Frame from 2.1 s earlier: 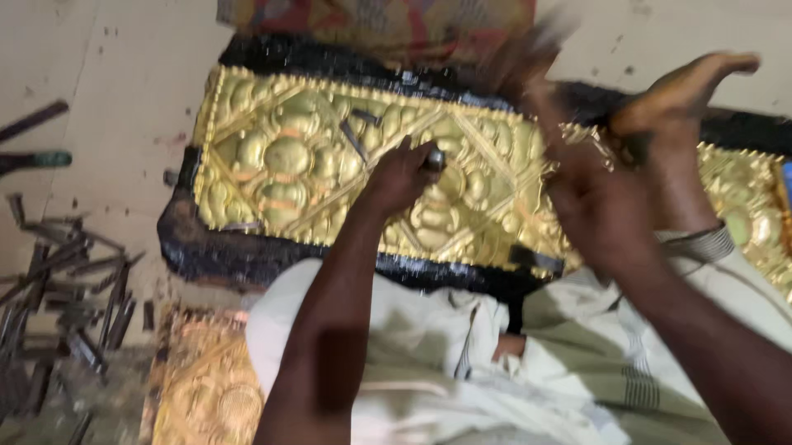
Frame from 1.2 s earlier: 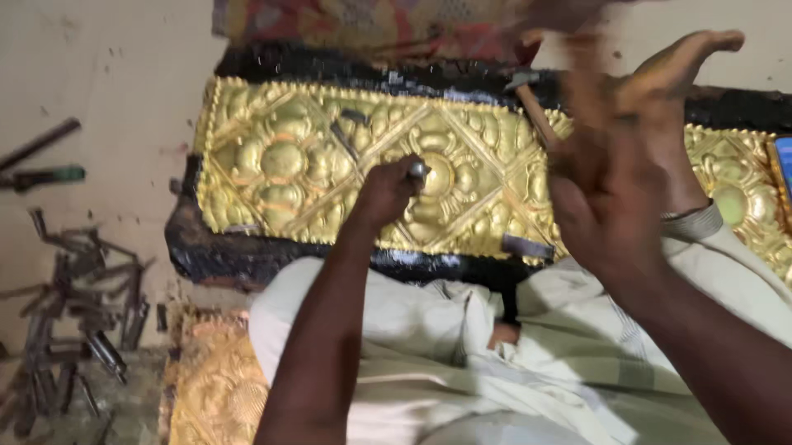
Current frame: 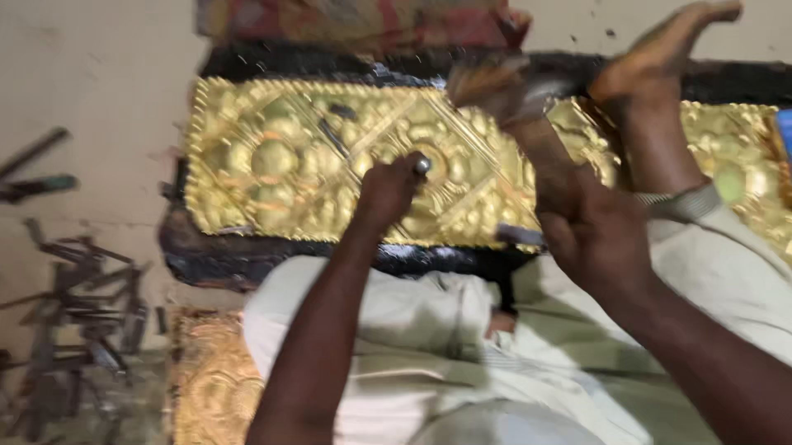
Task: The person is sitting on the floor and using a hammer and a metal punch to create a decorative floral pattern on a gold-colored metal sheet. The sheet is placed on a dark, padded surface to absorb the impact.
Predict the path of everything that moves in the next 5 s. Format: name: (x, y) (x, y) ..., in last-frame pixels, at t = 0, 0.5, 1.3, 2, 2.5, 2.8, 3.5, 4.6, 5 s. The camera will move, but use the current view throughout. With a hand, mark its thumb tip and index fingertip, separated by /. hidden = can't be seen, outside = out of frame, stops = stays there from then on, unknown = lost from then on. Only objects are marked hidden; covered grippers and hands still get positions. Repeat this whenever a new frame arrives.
ball-peen hammer with wooden handle: (535, 133) (684, 184) (595, 165) (680, 96) (684, 133) (698, 97) (563, 180) (536, 201) (515, 209)
steel punch: (420, 168) (432, 179) (395, 126) (427, 149) (439, 152) (449, 156) (450, 172) (455, 174) (449, 179)
left hand: (420, 179)/(421, 172) (425, 183)/(428, 173) (412, 136)/(410, 127) (430, 163)/(423, 139) (436, 165)/(436, 144) (445, 169)/(447, 146) (445, 165)/(453, 161) (447, 183)/(459, 167) (442, 186)/(453, 175)
right hand: (540, 217)/(547, 207) (560, 205)/(572, 191) (565, 215)/(582, 206) (564, 170)/(568, 156) (569, 170)/(581, 153) (608, 187)/(617, 168) (561, 231)/(567, 223) (546, 246)/(554, 232) (535, 254)/(543, 241)

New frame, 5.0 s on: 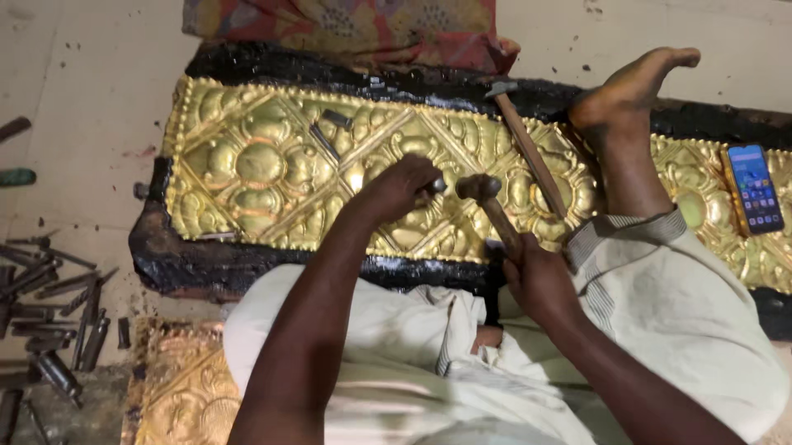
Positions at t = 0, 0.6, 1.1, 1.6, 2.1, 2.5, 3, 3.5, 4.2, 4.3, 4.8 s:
ball-peen hammer with wooden handle: (497, 219) (558, 203) (479, 173) (511, 148) (672, 102) (658, 77) (552, 147) (517, 172) (473, 196) (495, 176) (595, 141)
steel punch: (434, 187) (384, 143) (424, 147) (420, 150) (431, 148) (422, 146) (437, 163) (433, 161) (420, 169) (413, 175) (405, 162)
left hand: (428, 193)/(439, 183) (395, 151)/(393, 142) (423, 168)/(419, 155) (426, 161)/(420, 147) (429, 163)/(429, 144) (421, 162)/(415, 149) (433, 171)/(433, 155) (427, 167)/(432, 150) (419, 180)/(420, 164) (417, 178)/(417, 161) (403, 176)/(409, 167)
right hand: (515, 262)/(523, 250) (537, 243)/(544, 241) (498, 205)/(495, 188) (519, 201)/(527, 185) (586, 160)/(598, 159) (562, 169)/(574, 155) (542, 180)/(547, 158) (533, 229)/(539, 211) (506, 238)/(513, 224) (513, 230)/(522, 220) (525, 219)/(535, 217)

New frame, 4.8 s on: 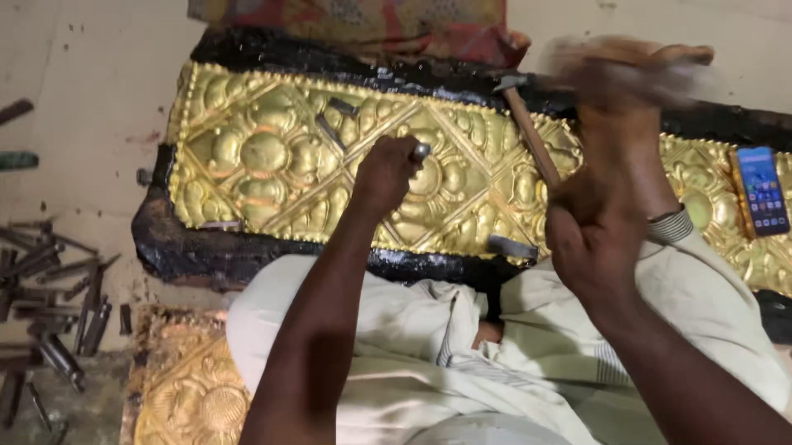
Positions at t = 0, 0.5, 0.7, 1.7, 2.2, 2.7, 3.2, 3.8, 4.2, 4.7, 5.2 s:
ball-peen hammer with wooden handle: (615, 136) (597, 170) (520, 178) (530, 212) (511, 198) (559, 169) (507, 119) (479, 122) (481, 142) (512, 211) (458, 199)
steel punch: (418, 153) (436, 163) (438, 164) (446, 178) (427, 177) (365, 123) (410, 151) (398, 166) (403, 166) (405, 183) (408, 185)
left hand: (415, 167)/(422, 159) (431, 169)/(433, 159) (433, 153)/(438, 155) (437, 179)/(444, 173) (429, 176)/(434, 161) (386, 143)/(386, 129) (416, 161)/(411, 149) (401, 168)/(404, 157) (406, 183)/(408, 170) (409, 183)/(413, 172) (409, 186)/(415, 177)
right hand: (539, 214)/(550, 212) (551, 219)/(557, 216) (528, 235)/(541, 224) (549, 244)/(549, 238) (525, 250)/(535, 232) (533, 214)/(547, 204) (520, 159)/(528, 143) (489, 190)/(503, 172) (494, 205)/(498, 183) (506, 220)/(501, 197) (500, 235)/(500, 221)

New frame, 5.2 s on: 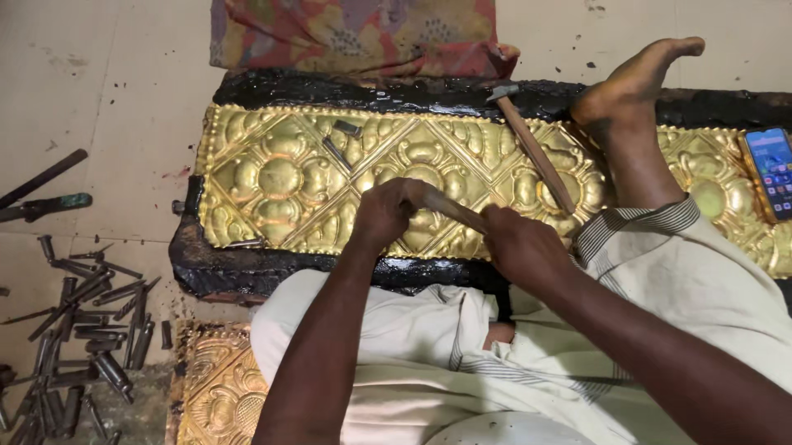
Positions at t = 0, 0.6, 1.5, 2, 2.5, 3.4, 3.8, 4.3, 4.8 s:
ball-peen hammer with wooden handle: (454, 210) (543, 173) (538, 194) (473, 177) (493, 157) (600, 65) (618, 69) (597, 125) (636, 59)
steel punch: (410, 201) (422, 197) (397, 164) (415, 170) (416, 172) (426, 160) (433, 160) (443, 168) (418, 161)
left hand: (410, 202)/(415, 193) (426, 205)/(426, 194) (408, 174)/(401, 158) (418, 184)/(417, 170) (417, 178)/(418, 163) (429, 173)/(425, 153) (435, 176)/(432, 161) (440, 180)/(441, 160) (420, 173)/(418, 159)
right hand: (499, 242)/(497, 228) (527, 217)/(525, 222) (520, 228)/(531, 212) (495, 222)/(500, 202) (502, 200)/(512, 186) (556, 162)/(559, 153) (553, 177)/(555, 161) (539, 199)/(539, 179) (575, 146)/(601, 153)

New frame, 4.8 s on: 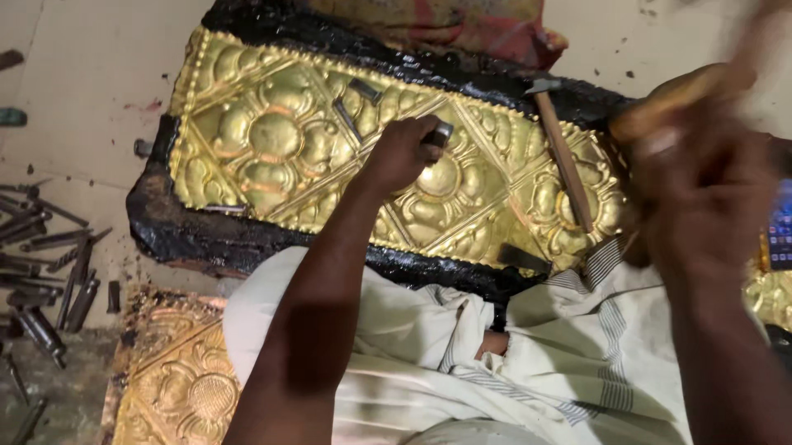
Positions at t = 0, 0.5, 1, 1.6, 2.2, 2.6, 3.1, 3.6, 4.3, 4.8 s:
ball-peen hammer with wooden handle: (736, 74) (718, 71) (590, 154) (539, 129) (539, 215) (567, 216) (501, 203) (594, 154) (631, 128) (678, 139)
steel punch: (438, 135) (431, 146) (417, 152) (417, 164) (426, 175) (437, 176) (424, 153) (426, 154) (419, 148) (427, 147)
left hand: (439, 149)/(439, 132) (437, 157)/(436, 137) (423, 161)/(425, 148) (422, 173)/(426, 159) (426, 176)/(433, 174) (434, 176)/(443, 172) (425, 155)/(428, 147) (428, 165)/(428, 151) (422, 167)/(423, 150) (430, 156)/(426, 142)
right hand: (637, 156)/(662, 168) (576, 155)/(586, 144) (547, 208)/(556, 191) (528, 209)/(543, 181) (530, 232)/(544, 213) (531, 241)/(542, 225) (508, 248)/(517, 237) (534, 209)/(540, 186) (558, 208)/(570, 195) (565, 191)/(574, 175)

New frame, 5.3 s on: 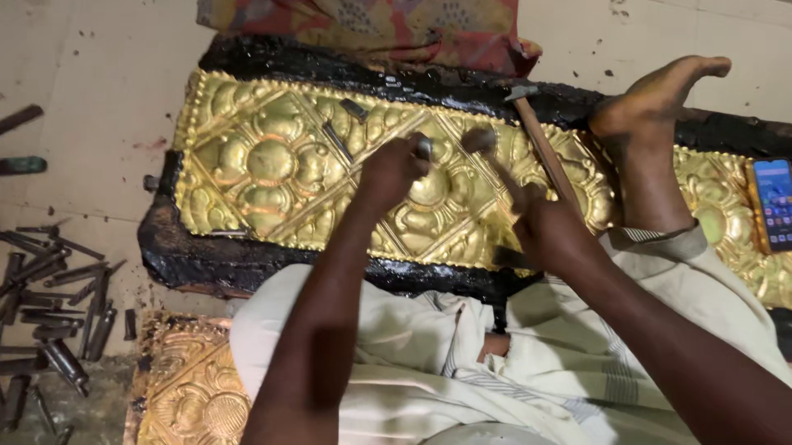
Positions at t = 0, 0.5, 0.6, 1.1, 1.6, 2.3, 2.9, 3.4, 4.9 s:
ball-peen hammer with wooden handle: (505, 178) (541, 143) (674, 91) (593, 138) (522, 183) (492, 189) (666, 112) (657, 183) (536, 180)
steel punch: (422, 150) (430, 164) (431, 153) (436, 162) (440, 166) (436, 172) (446, 153) (455, 172) (432, 173)
left hand: (427, 167)/(425, 154) (431, 168)/(428, 153) (430, 168)/(426, 155) (433, 174)/(430, 155) (436, 175)/(442, 155) (436, 183)/(439, 167) (442, 168)/(444, 151) (446, 176)/(447, 165) (433, 188)/(433, 174)
right hand: (540, 213)/(543, 208) (548, 207)/(557, 195) (574, 189)/(580, 177) (555, 194)/(559, 172) (551, 233)/(557, 223) (538, 234)/(542, 230) (585, 209)/(588, 201) (558, 236)/(565, 223) (535, 252)/(551, 232)

